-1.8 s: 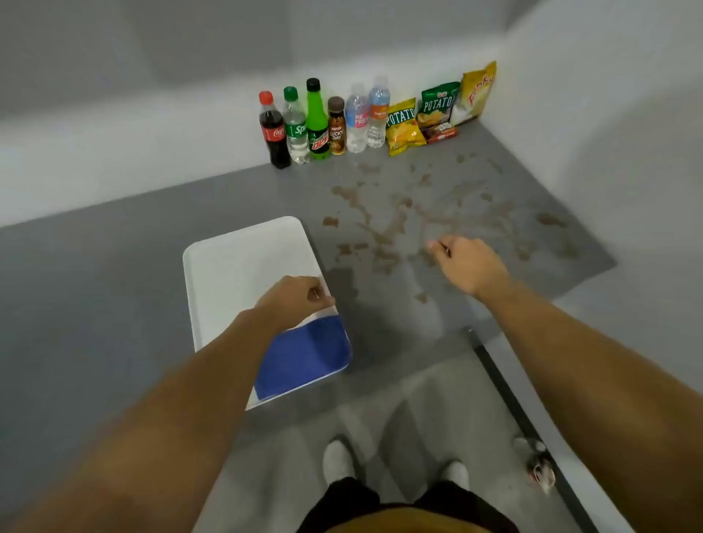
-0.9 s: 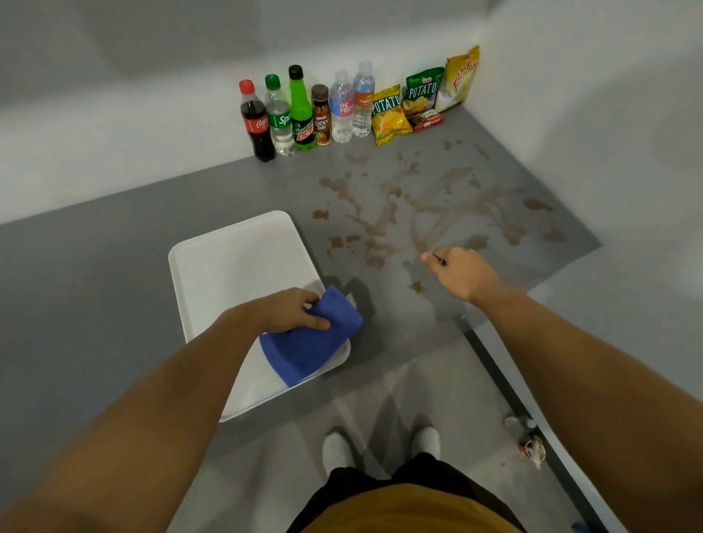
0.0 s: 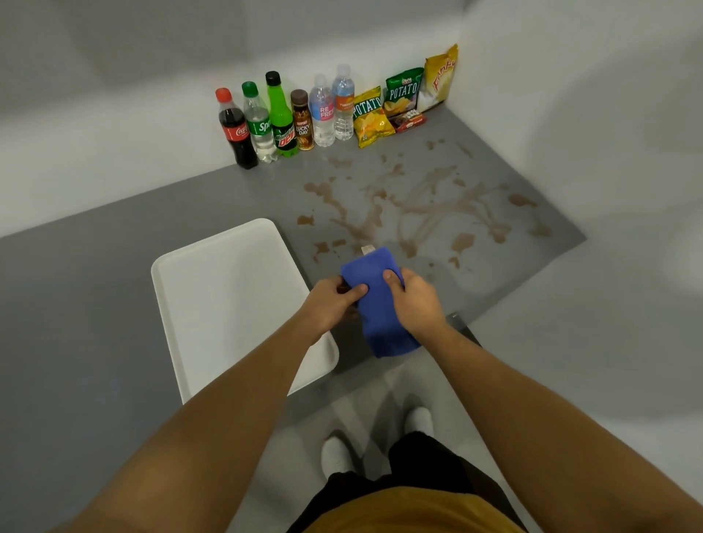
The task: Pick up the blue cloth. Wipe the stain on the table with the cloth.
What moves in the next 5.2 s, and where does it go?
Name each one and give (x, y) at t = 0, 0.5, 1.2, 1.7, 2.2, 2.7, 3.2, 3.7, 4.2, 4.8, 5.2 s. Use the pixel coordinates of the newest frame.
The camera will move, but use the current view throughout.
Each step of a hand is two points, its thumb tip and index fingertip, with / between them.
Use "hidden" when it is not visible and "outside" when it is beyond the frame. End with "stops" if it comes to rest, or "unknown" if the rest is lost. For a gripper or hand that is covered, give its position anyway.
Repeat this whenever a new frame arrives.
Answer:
blue cloth: (380, 302) (388, 291) (379, 273) (411, 285) (436, 256) (432, 267) (470, 250) (450, 239) (472, 255) (498, 234) (478, 244)
left hand: (365, 283)/(362, 281) (356, 271)/(353, 270) (345, 269)/(342, 264) (366, 272)/(363, 257) (381, 273)/(376, 260) (400, 261)/(395, 247) (409, 261)/(395, 244) (409, 263)/(395, 245) (411, 263)/(400, 244) (436, 249)/(425, 227) (434, 250)/(425, 228)
right hand: (387, 271)/(390, 290) (393, 275)/(402, 269) (362, 281)/(355, 257) (393, 291)/(395, 265) (416, 258)/(417, 236) (413, 272)/(411, 248) (451, 253)/(454, 233) (431, 243)/(428, 223) (451, 258)/(454, 237) (478, 234)/(482, 217) (456, 247)/(458, 226)

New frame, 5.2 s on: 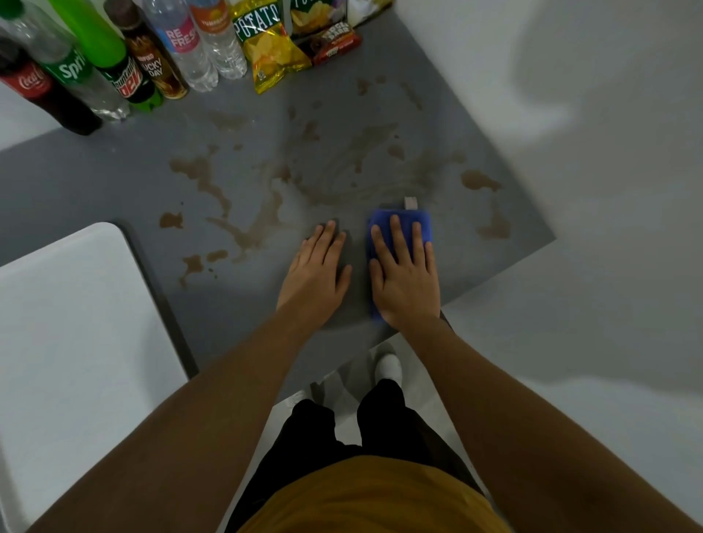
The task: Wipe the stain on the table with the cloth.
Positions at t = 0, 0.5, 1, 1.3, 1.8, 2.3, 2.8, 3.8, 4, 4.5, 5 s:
blue cloth: (401, 260) (453, 232) (430, 232) (469, 220) (448, 236) (501, 221) (452, 220) (434, 205) (454, 190) (441, 234) (449, 170)
left hand: (346, 264)/(337, 231) (346, 264)/(337, 231) (380, 250)/(369, 215) stops
right hand: (374, 261)/(382, 227) (427, 227)/(441, 199) (403, 232)/(412, 199) (442, 215)/(455, 187) (422, 232)/(433, 202) (475, 213)/(492, 185) (428, 216)/(437, 186) (410, 206)/(413, 174) (431, 190)/(438, 159) (414, 231)/(423, 199) (423, 169)/(431, 139)

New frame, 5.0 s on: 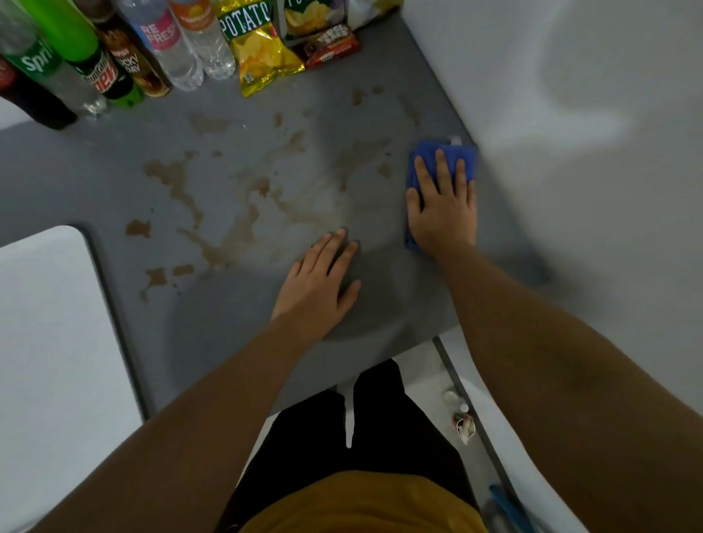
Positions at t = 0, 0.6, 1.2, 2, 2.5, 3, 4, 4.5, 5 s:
blue cloth: (440, 196) (463, 250) (360, 268) (325, 277) (325, 217) (289, 257) (239, 277) (258, 242) (205, 261)
left hand: (355, 280)/(346, 242) (355, 281)/(346, 243) (318, 255)/(316, 230) (354, 276)/(332, 234) (355, 213)/(334, 175) (315, 256)/(298, 216) (265, 273)/(246, 233) (286, 238)/(270, 201) (235, 259)/(217, 219)
right hand: (412, 193)/(425, 160) (436, 245)/(459, 214) (337, 262)/(335, 229) (412, 224)/(421, 195) (413, 225)/(421, 195) (413, 225)/(421, 195) (352, 236)/(359, 207) stops

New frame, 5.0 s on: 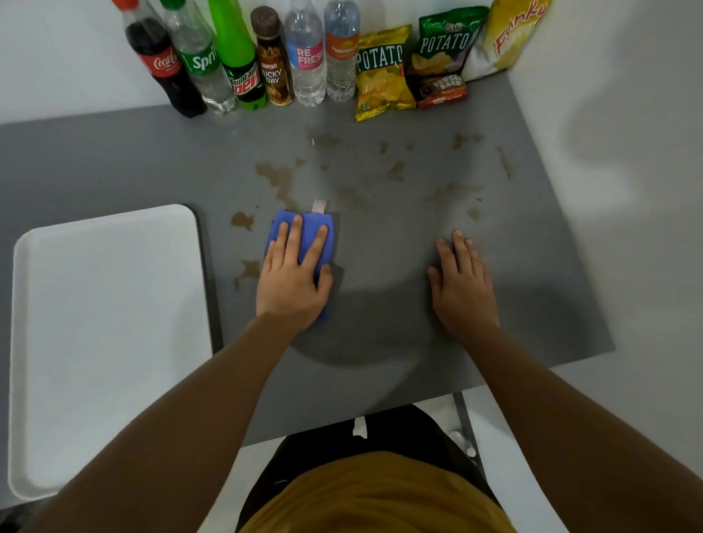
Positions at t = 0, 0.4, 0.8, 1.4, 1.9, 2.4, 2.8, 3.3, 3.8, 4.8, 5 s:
blue cloth: (299, 264) (328, 257) (275, 291) (284, 280) (250, 239) (269, 236) (248, 193) (288, 207) (245, 163) (257, 153) (290, 162)
left hand: (325, 267)/(318, 227) (353, 258)/(349, 222) (302, 292)/(291, 252) (311, 285)/(306, 245) (274, 239)/(258, 203) (293, 237)/(286, 201) (270, 194)/(260, 161) (310, 212)/(311, 178) (267, 162)/(252, 130) (278, 152)/(271, 118) (313, 164)/(314, 132)
right hand: (436, 269)/(448, 243) (419, 270)/(431, 243) (390, 269)/(400, 241) (389, 268)/(400, 239) (389, 266)/(400, 241) (372, 256)/(385, 229) stops

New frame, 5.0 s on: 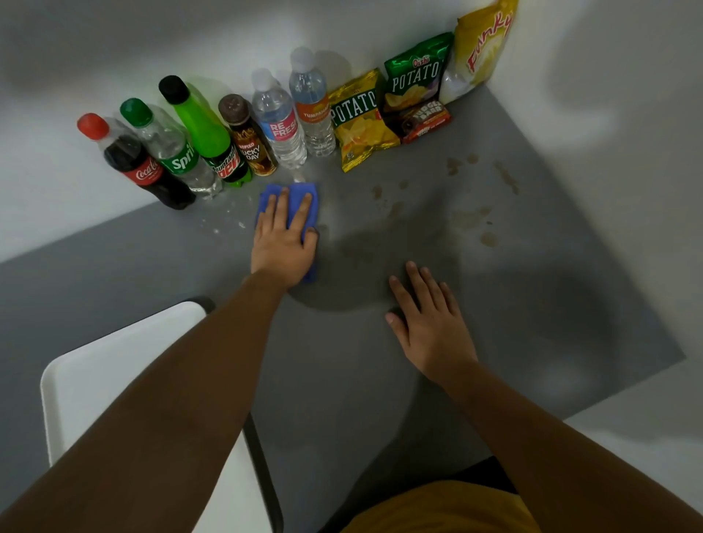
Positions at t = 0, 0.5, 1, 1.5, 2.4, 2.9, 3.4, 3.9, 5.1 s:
blue cloth: (287, 231) (273, 235) (324, 256) (303, 222) (360, 272) (363, 239) (398, 262) (382, 215) (445, 241)
left hand: (310, 228)/(304, 196) (294, 232)/(286, 197) (345, 256)/(343, 222) (325, 217)/(315, 184) (332, 248)/(327, 226) (321, 243)/(309, 219) stops
right hand: (393, 313)/(401, 278) (394, 313)/(401, 278) (393, 312)/(399, 279) (394, 313)/(399, 278) (365, 283)/(370, 254) (343, 241)/(345, 211) (373, 266)/(387, 231) (358, 216)/(363, 187) (426, 240)/(436, 209)

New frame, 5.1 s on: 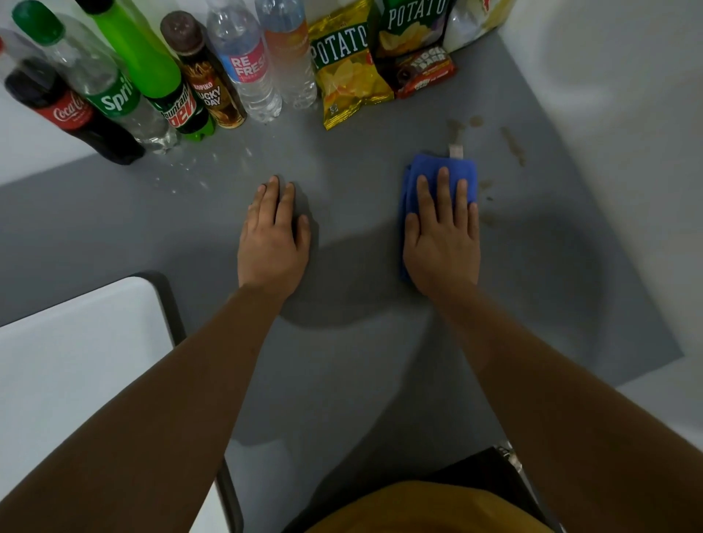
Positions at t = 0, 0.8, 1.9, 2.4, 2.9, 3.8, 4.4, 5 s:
blue cloth: (438, 218) (434, 210) (495, 230) (462, 217) (505, 244) (506, 178) (472, 140) (487, 201)
left hand: (299, 215)/(282, 184) (306, 209)/(291, 182) (376, 206)/(363, 176) (376, 206)/(363, 176) (377, 201)/(366, 172) (403, 192)/(388, 155) stops
right hand: (416, 215)/(431, 180) (414, 204)/(421, 169) (471, 226)/(488, 193) (436, 211)/(447, 175) (479, 241)/(500, 207) (482, 171)/(502, 143) (448, 140)/(456, 106) (461, 196)/(478, 165)

